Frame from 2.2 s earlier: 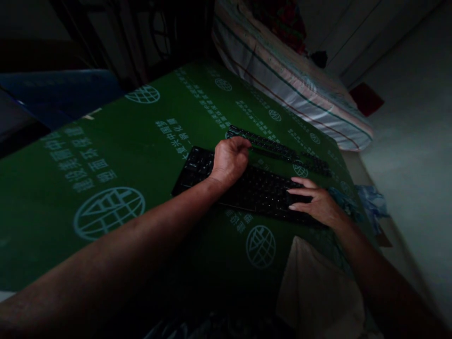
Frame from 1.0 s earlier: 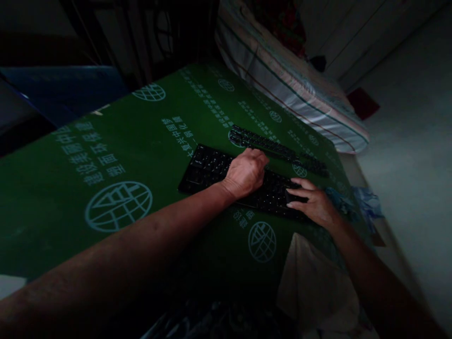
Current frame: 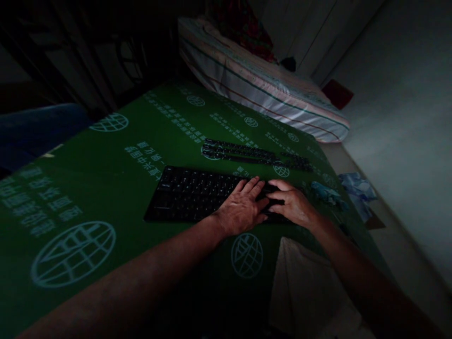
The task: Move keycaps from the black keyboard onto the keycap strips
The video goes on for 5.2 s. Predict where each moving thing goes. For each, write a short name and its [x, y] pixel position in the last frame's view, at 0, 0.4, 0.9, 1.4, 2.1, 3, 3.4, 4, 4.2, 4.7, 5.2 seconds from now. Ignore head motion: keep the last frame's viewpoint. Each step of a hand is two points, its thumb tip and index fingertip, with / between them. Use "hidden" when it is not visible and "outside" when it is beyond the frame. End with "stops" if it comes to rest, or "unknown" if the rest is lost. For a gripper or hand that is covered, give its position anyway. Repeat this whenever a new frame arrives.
right hand: [271, 207]/[263, 198] [271, 208]/[265, 199] [270, 209]/[264, 202] [271, 208]/[266, 199] [274, 215]/[269, 206] [269, 210]/[269, 198] [267, 208]/[266, 197] [267, 205]/[264, 196] [269, 206]/[267, 197] [266, 208]/[264, 197] [270, 211]/[267, 201]

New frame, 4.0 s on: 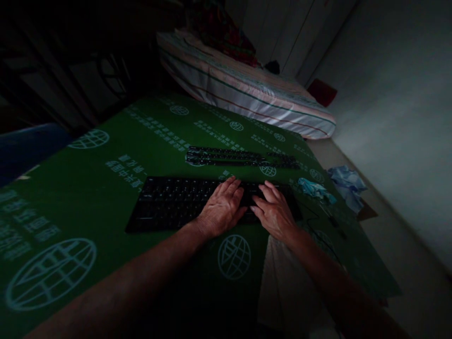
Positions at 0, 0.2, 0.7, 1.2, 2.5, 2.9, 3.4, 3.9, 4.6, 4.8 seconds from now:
left hand: [243, 208]/[242, 191] [243, 208]/[243, 191] [243, 208]/[243, 193] [243, 208]/[243, 193] [244, 208]/[242, 193] [233, 198]/[234, 189] [180, 221]/[182, 205] [170, 221]/[171, 207] stops

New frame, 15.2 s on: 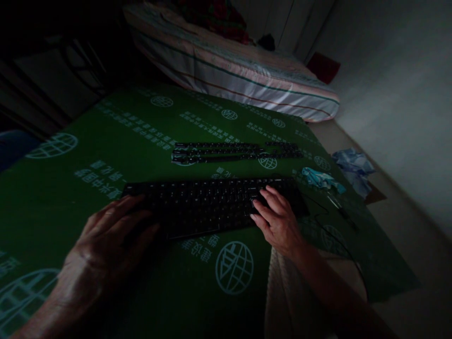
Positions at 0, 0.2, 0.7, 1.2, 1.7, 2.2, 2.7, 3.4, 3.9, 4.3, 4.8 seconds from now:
left hand: [151, 230]/[154, 215] [149, 232]/[154, 217] [151, 233]/[153, 217] [151, 232]/[154, 216] [151, 230]/[152, 216] [152, 230]/[154, 215] [152, 230]/[153, 217] [151, 228]/[154, 217] [155, 230]/[157, 218] [166, 247]/[156, 214] [163, 254]/[157, 216]
right hand: [255, 215]/[252, 204] [254, 215]/[253, 202] [254, 211]/[253, 200] [252, 213]/[252, 201] [263, 209]/[258, 199] [255, 213]/[254, 200] [253, 212]/[254, 198] [253, 213]/[254, 200] [263, 213]/[261, 202] [266, 212]/[268, 199] [267, 212]/[270, 199]

